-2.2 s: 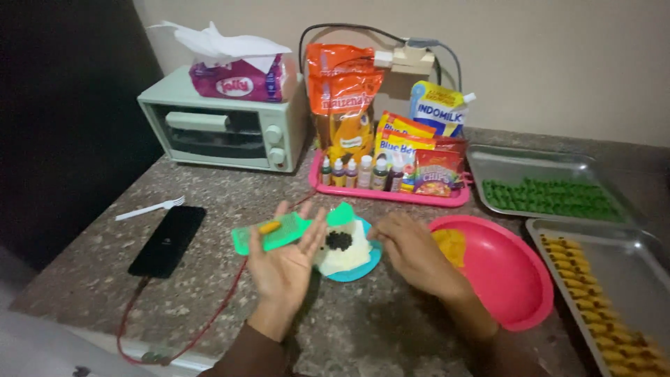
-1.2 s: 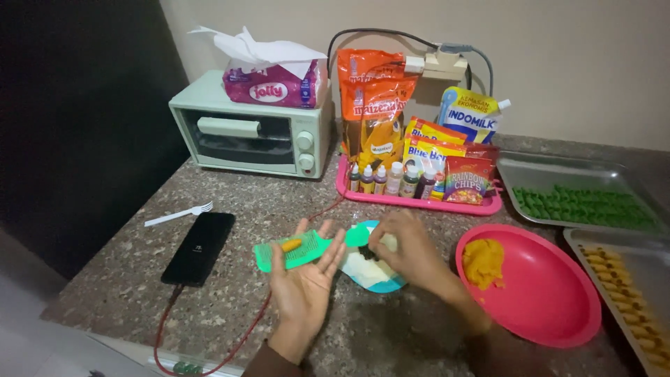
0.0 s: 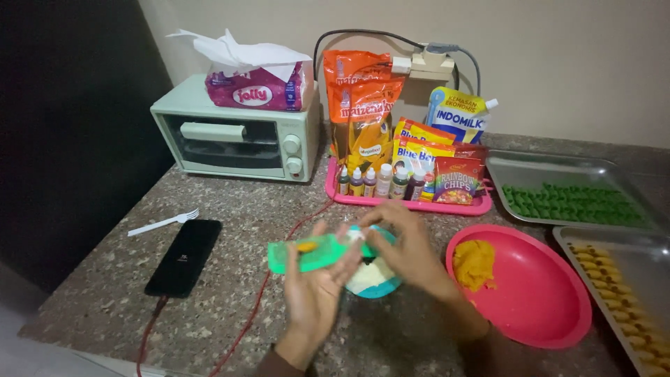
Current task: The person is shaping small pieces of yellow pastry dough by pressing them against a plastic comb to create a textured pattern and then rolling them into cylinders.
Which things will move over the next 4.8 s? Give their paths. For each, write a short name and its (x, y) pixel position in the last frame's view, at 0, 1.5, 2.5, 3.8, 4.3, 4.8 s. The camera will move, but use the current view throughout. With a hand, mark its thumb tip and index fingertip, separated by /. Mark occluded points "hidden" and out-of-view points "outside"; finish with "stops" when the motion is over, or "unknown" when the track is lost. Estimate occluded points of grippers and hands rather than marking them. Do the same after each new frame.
green plastic comb: (319, 252) (355, 267) (359, 268) (410, 269) (510, 289) (582, 308)
small yellow dough piece: (307, 247) (349, 256) (354, 254) (396, 254) (495, 271) outside
left hand: (290, 244)/(322, 222) (335, 249)/(370, 245) (341, 249)/(378, 246) (381, 250)/(416, 254) (484, 270)/(520, 269) (539, 275)/(585, 275)
right hand: (364, 236)/(361, 231) (364, 253)/(360, 250) (357, 257)/(353, 253) (409, 278)/(406, 256) (532, 292)/(526, 270) outside

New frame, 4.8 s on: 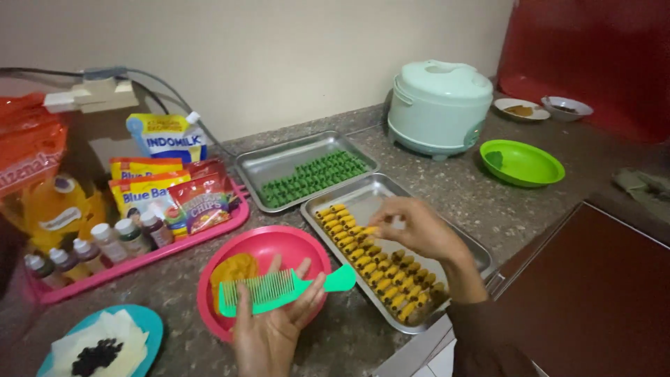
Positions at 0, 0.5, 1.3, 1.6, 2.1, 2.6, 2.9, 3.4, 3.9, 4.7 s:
green plastic comb: (285, 290) (285, 291) (277, 288) (266, 289) (254, 282) (217, 281) (173, 290) (178, 295) (174, 295) (172, 296)
small yellow dough piece: (371, 230) (392, 245) (386, 249) stops
left hand: (238, 285)/(281, 258) (242, 285)/(280, 259) (235, 283)/(271, 255) (224, 285)/(258, 255) (207, 283)/(242, 250) (165, 297)/(198, 248) (118, 309)/(153, 258) (126, 315)/(160, 272) (118, 319)/(149, 276) (113, 322)/(144, 275)
right hand: (373, 237)/(371, 231) (402, 245)/(392, 240) (397, 244)/(391, 244) (399, 240)/(389, 239) (402, 244)/(392, 243) (382, 220)/(370, 214) (295, 281)/(277, 276) (269, 286)/(243, 258) (272, 290)/(243, 271) (263, 309)/(249, 299)

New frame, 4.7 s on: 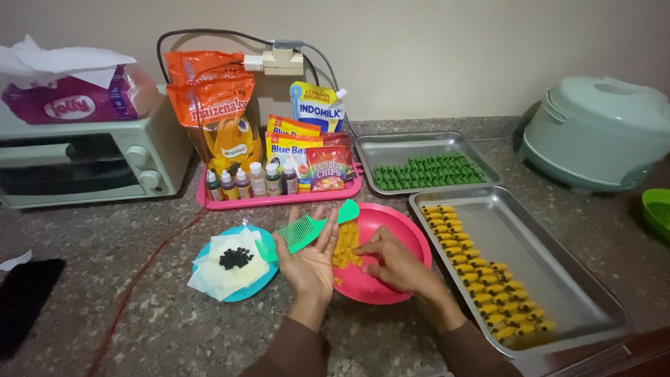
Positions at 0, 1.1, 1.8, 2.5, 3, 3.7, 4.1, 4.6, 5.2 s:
green plastic comb: (308, 230) (329, 231) (311, 229) (311, 229) (311, 229) (322, 229) (330, 234) (313, 242) (304, 240)
small yellow dough piece: (356, 259) (328, 264) (315, 260) (314, 260) (315, 259) (321, 258) (336, 269) hidden hidden
left hand: (269, 234)/(291, 208) (301, 228)/(322, 204) (278, 228)/(296, 206) (278, 229)/(298, 206) (278, 228)/(297, 206) (293, 228)/(309, 206) (316, 230)/(336, 213) stops
right hand: (368, 272)/(357, 259) (339, 270)/(341, 264) (367, 270)/(348, 247) (373, 279)/(345, 272) (367, 277)/(353, 273) (331, 290)/(322, 263) (342, 246)/(327, 218) (313, 226)/(308, 185) (331, 230)/(322, 188)

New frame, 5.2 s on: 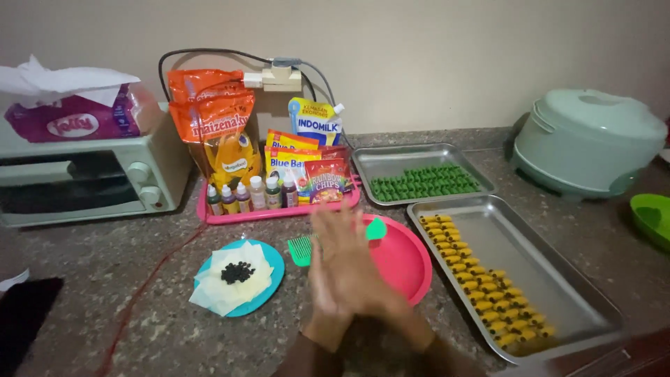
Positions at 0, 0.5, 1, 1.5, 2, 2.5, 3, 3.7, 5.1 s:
green plastic comb: (308, 249) (313, 245) (327, 242) (336, 243) (337, 245) (333, 244) (323, 238) (326, 246) (319, 249)
small yellow dough piece: hidden hidden (335, 275) (334, 271) (332, 275) (328, 270) (318, 266) hidden hidden
left hand: (316, 243)/(337, 218) (304, 241)/(323, 213) (303, 240)/(325, 216) (310, 239)/(333, 218) (313, 240)/(335, 220) (307, 241)/(326, 220) (294, 238)/(314, 216) (321, 242)/(349, 217) (327, 246)/(328, 214)
right hand: (334, 239)/(325, 198) (326, 233)/(323, 193) (347, 254)/(335, 239) (342, 274)/(336, 269) (337, 279)/(330, 273) (349, 262)/(345, 256) (369, 260)/(371, 253) (324, 225)/(314, 188) (324, 225)/(321, 190)

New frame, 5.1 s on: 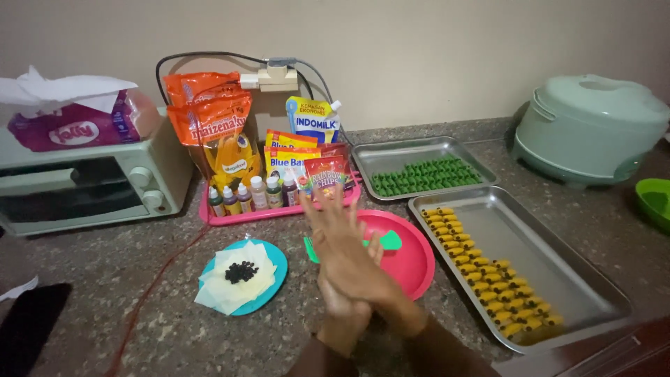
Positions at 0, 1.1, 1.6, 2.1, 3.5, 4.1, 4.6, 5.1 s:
green plastic comb: (316, 248) (304, 244) (328, 250) (337, 243) (357, 258) (349, 256) (336, 255) (354, 263)
small yellow dough piece: hidden hidden (345, 279) (341, 278) hidden (345, 246) (341, 256) (357, 256)
left hand: (323, 245)/(324, 212) (301, 239)/(321, 207) (317, 243)/(346, 216) (309, 242)/(333, 222) (346, 240)/(385, 224) (331, 240)/(362, 231) (319, 240)/(354, 220) (349, 245)/(385, 229)
right hand: (320, 223)/(316, 189) (319, 233)/(322, 200) (326, 213)/(327, 183) (355, 211)/(334, 191) (359, 206)/(351, 184) (356, 234)/(351, 214) (341, 265)/(334, 254) (352, 220)/(344, 208)

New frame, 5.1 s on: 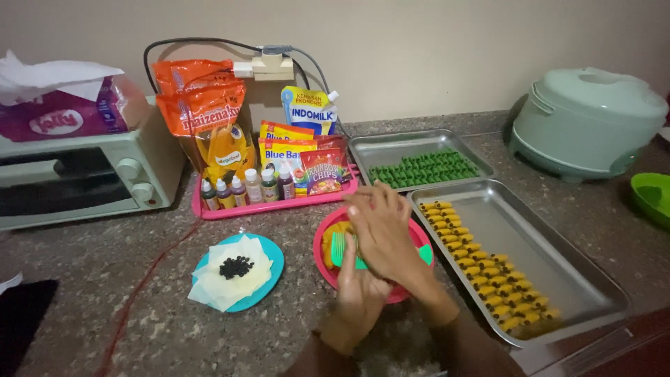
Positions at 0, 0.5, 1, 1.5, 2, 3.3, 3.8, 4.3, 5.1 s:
green plastic comb: (354, 254) (375, 258) (362, 251) (366, 253) (366, 252) (206, 265) (150, 270) (121, 278) (204, 281)
small yellow dough piece: (357, 248) (374, 247) (357, 240) (356, 242) (357, 241) (181, 263) (127, 274) (100, 281) (197, 269)
left hand: (349, 237)/(386, 221) (359, 239)/(399, 239) (338, 232)/(378, 227) (340, 235)/(377, 220) (338, 235)/(377, 237) (163, 266)/(203, 230) (90, 279)/(138, 240) (66, 287)/(110, 249) (179, 267)/(223, 250)
right hand: (353, 211)/(344, 198) (374, 194)/(359, 186) (363, 256)/(360, 231) (366, 251)/(364, 243) (364, 254)/(363, 234) (207, 287)/(179, 258) (218, 222)/(219, 219) (252, 254)/(252, 263) (200, 265)/(198, 264)

